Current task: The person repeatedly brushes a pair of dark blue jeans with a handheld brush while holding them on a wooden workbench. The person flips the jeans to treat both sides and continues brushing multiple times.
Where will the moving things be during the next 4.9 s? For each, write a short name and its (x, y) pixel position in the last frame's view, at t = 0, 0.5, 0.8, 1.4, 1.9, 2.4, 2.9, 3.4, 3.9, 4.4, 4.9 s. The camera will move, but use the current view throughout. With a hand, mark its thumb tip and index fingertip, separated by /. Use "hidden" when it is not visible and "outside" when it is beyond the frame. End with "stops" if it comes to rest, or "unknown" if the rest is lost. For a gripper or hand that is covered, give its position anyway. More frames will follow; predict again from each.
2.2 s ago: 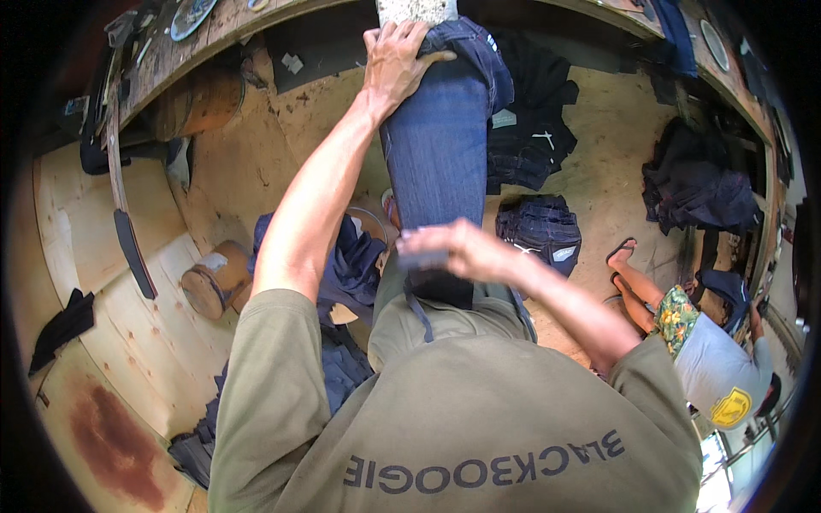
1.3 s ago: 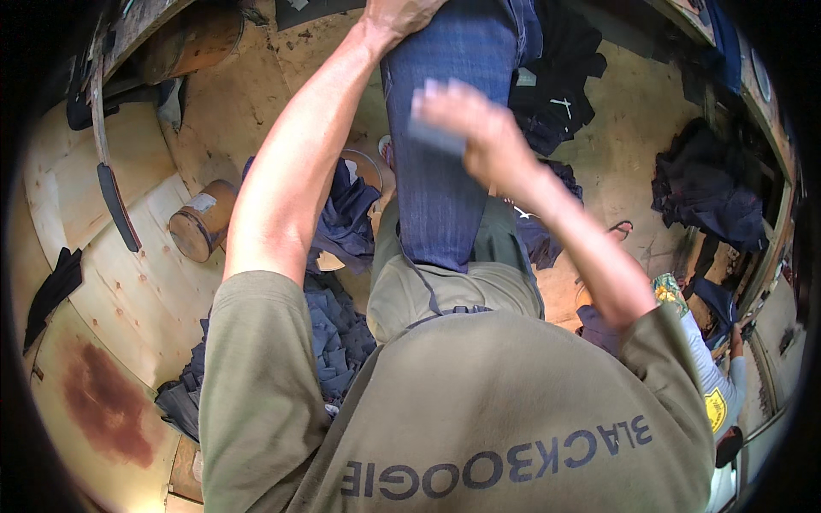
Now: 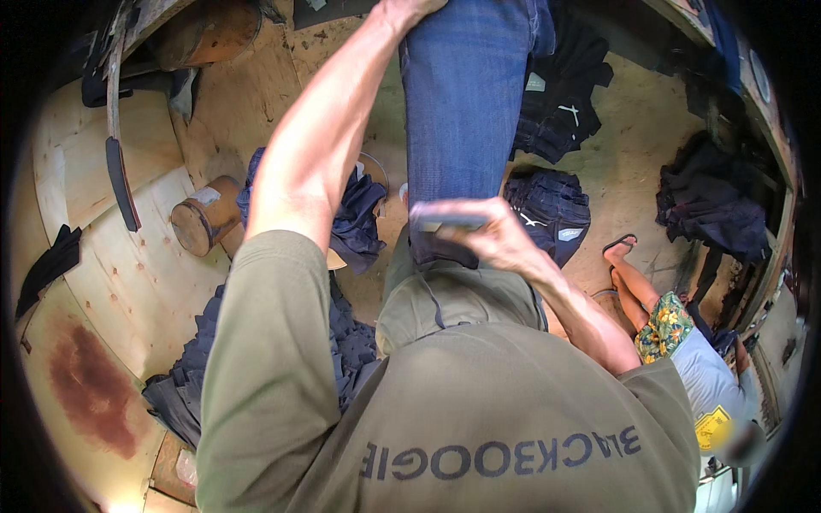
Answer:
dark handheld brush block: (449, 221) (463, 88) (434, 230) (504, 213) (517, 108) (477, 124) (437, 142) (429, 125) (418, 232) (469, 84) (440, 188)
dark blue jeans: (462, 115) (455, 124) (436, 205) (414, 186) (461, 129) (447, 94) (461, 101) (461, 101) (462, 95) (456, 125) (462, 107)
left hand: outside (420, 244)/(411, 244) (361, 256)/(357, 244) (323, 159)/(321, 153) (462, 73)/outside (502, 11)/outside (510, 27)/outside (512, 15)/outside (516, 11)/outside (514, 2)/outside (512, 6)/outside
right hand: (462, 219)/(440, 200) (445, 107)/(455, 94) (434, 234)/(441, 213) (519, 194)/(507, 181) (488, 107)/(529, 94) (440, 89)/(489, 63) (449, 153)/(425, 118) (454, 155)/(410, 121) (449, 205)/(399, 184) (469, 151)/(423, 123) (473, 177)/(421, 157)

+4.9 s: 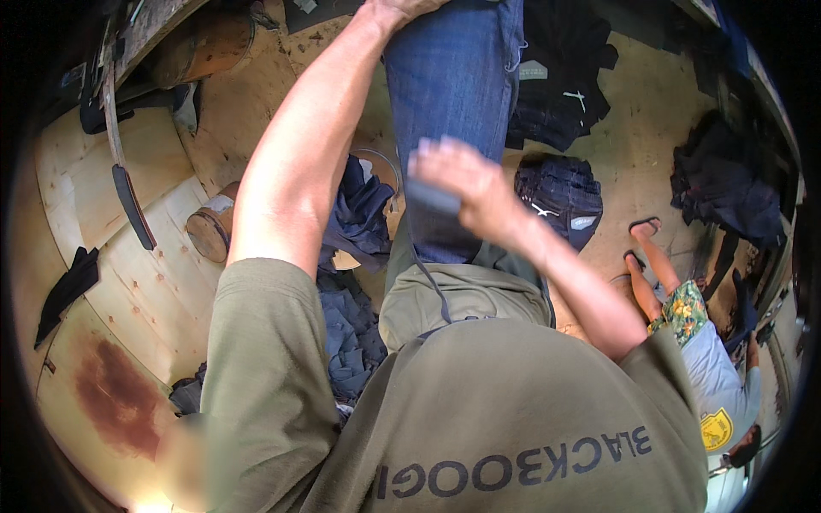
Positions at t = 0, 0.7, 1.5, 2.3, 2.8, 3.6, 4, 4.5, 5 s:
dark handheld brush block: (434, 196) (534, 61) (459, 192) (408, 171) (432, 126) (474, 134) (478, 29) (465, 167) (418, 109)
dark blue jeans: (452, 109) (448, 98) (476, 199) (458, 89) (453, 89) (457, 81) (456, 86) (456, 84) (454, 108)
left hand: outside (433, 219)/(420, 195) (429, 133)/(390, 81) outside outside outside outside outside outside
right hand: (467, 182)/(411, 168) (536, 57)/(520, 48) (439, 191)/(445, 162) (434, 169)/(388, 151) (463, 156)/(410, 137) (495, 140)/(442, 122) (501, 78)/(443, 52) (474, 137)/(433, 126) (432, 145)/(386, 132)

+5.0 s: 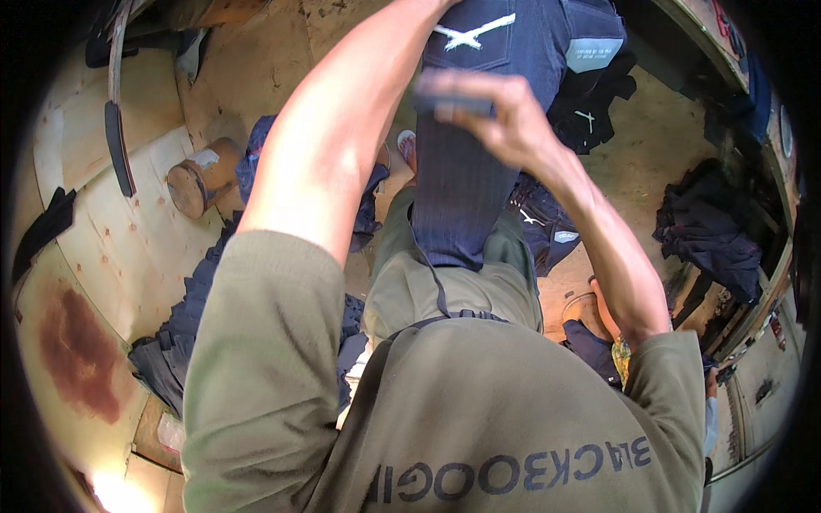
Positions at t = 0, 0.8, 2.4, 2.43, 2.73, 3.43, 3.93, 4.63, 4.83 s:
dark handheld brush block: (454, 104) (499, 140) (424, 201) (424, 203) (441, 194) (486, 160) (433, 165) (414, 127) (445, 120)
dark blue jeans: (481, 109) (534, 92) (473, 104) (471, 107) (473, 106) (466, 110) (477, 99) (481, 110) (483, 114)
left hand: outside (394, 264)/(390, 261) (551, 11)/outside (551, 9)/outside outside outside (591, 12)/outside (587, 7)/outside (585, 4)/outside
right hand: (458, 142)/(417, 120) (476, 142)/(493, 134) (458, 179)/(422, 145) (454, 187)/(418, 154) (471, 179)/(431, 143) (499, 187)/(469, 138) (451, 162)/(421, 119) (448, 131)/(409, 80) (459, 130)/(433, 97)

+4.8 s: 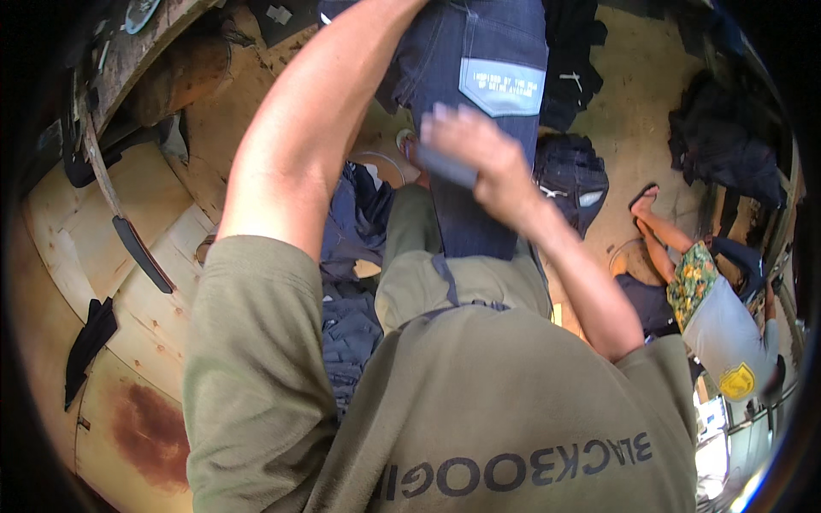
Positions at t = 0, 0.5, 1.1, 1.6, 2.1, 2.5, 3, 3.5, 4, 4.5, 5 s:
dark handheld brush block: (446, 165) (477, 225) (538, 64) (464, 217) (583, 375) (527, 336) (458, 286) (387, 269) (451, 228) (556, 161) (506, 279)
dark blue jeans: (475, 109) (455, 112) (448, 67) (474, 144) (555, 249) (563, 188) stops
dark blue jeans: (357, 215) (357, 215) (357, 215) (357, 215) (357, 215) (357, 215) (357, 215) (332, 220) (342, 272) (492, 185) (469, 140)
left hand: outside outside (463, 262)/(450, 247) (421, 260)/(388, 236) (520, 317)/(519, 307) (477, 269)/(476, 252) (306, 227)/(290, 210) (303, 227)/(283, 211) (358, 310)/(353, 297) (482, 155)/(455, 142) (468, 82)/(443, 7)
right hand: (462, 169)/(428, 148) (483, 204)/(451, 195) (534, 75)/(518, 49) (460, 241)/(480, 206) (583, 381)/(583, 372) (591, 269)/(586, 256) (457, 290)/(451, 280) (394, 276)/(380, 265) (380, 324)/(373, 310) (551, 172)/(554, 137) (503, 281)/(494, 272)

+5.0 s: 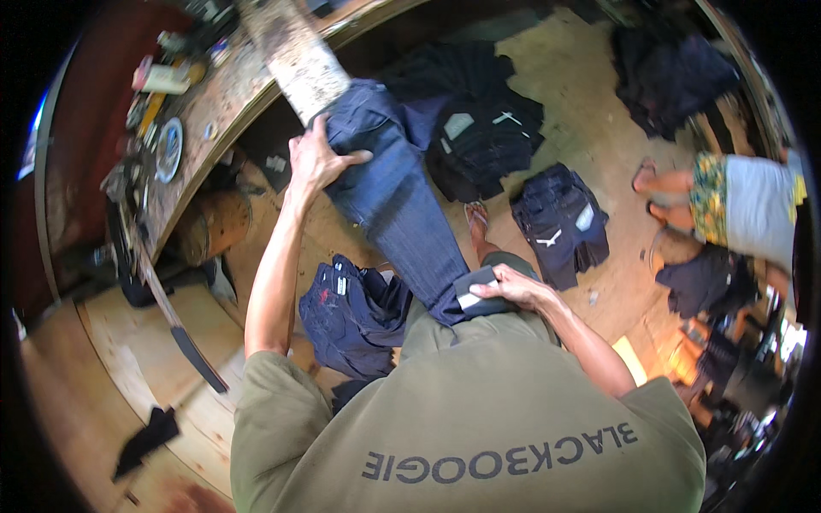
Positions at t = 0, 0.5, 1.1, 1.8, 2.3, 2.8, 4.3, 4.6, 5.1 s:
dark handheld brush block: (480, 290) (469, 292) (356, 189) (370, 173) (409, 249) (414, 260) (457, 252) (477, 191) (387, 110)
dark blue jeans: (391, 192) (395, 186) (403, 194) (404, 200) (393, 181) (392, 184) (425, 247) (426, 239) (372, 185)
left hand: (367, 154)/(334, 117) (336, 131)/(320, 121) (352, 93)/(332, 89) (347, 90)/(328, 78) (345, 90)/(325, 77) (346, 91)/(327, 80) (410, 312)/(395, 298) (394, 275)/(382, 269) (317, 152)/(271, 139)
right hand: (471, 290)/(471, 291) (465, 307)/(482, 291) (389, 202)/(348, 196) (426, 231)/(389, 240) (421, 224)/(380, 232) (424, 240)/(385, 250) (460, 247)/(456, 237) (473, 177)/(464, 184) (389, 89)/(387, 100)

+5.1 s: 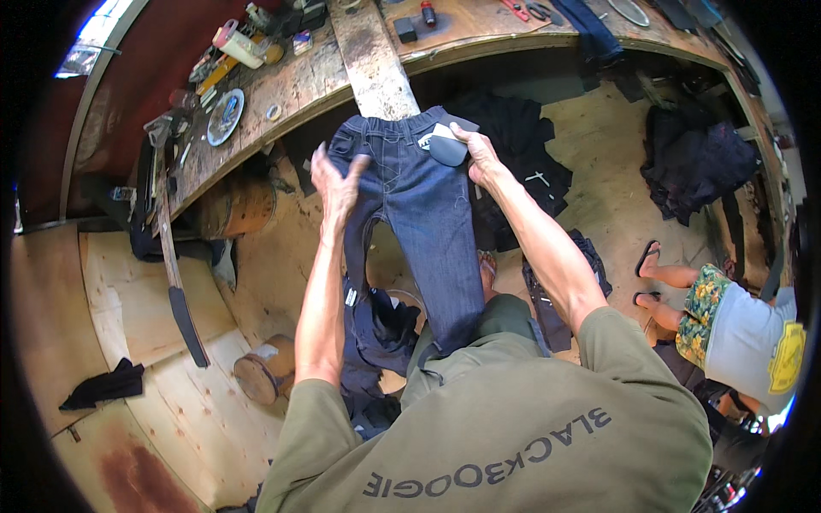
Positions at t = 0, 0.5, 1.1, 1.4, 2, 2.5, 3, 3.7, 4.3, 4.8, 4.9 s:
dark handheld brush block: (445, 146) (431, 178) (411, 225) (414, 293) (424, 274) (431, 287) (432, 217) (489, 233) (483, 251) (467, 251) (449, 207)
dark blue jeans: (413, 212) (434, 214) (428, 208) (426, 207) (428, 208) (428, 208) (436, 226) (437, 233) (446, 278) (459, 277) (453, 247)
left hand: (373, 166)/(333, 141) (426, 177)/(416, 153) (438, 141)/(420, 120) (438, 137)/(420, 117) (433, 126)/(419, 114) (433, 126)/(417, 115) (432, 124)/(416, 113) (414, 185)/(371, 170) (442, 369)/(439, 363) (438, 227)/(398, 203) (421, 188)/(384, 170)
right hand: (453, 128)/(447, 137) (419, 239)/(448, 204) (430, 235)/(400, 211) (434, 276)/(393, 266) (448, 266)/(409, 260) (450, 269)/(410, 269) (441, 251)/(417, 244) (483, 255)/(473, 245) (476, 239)/(474, 230) (455, 254)/(453, 237) (439, 207)/(438, 192)

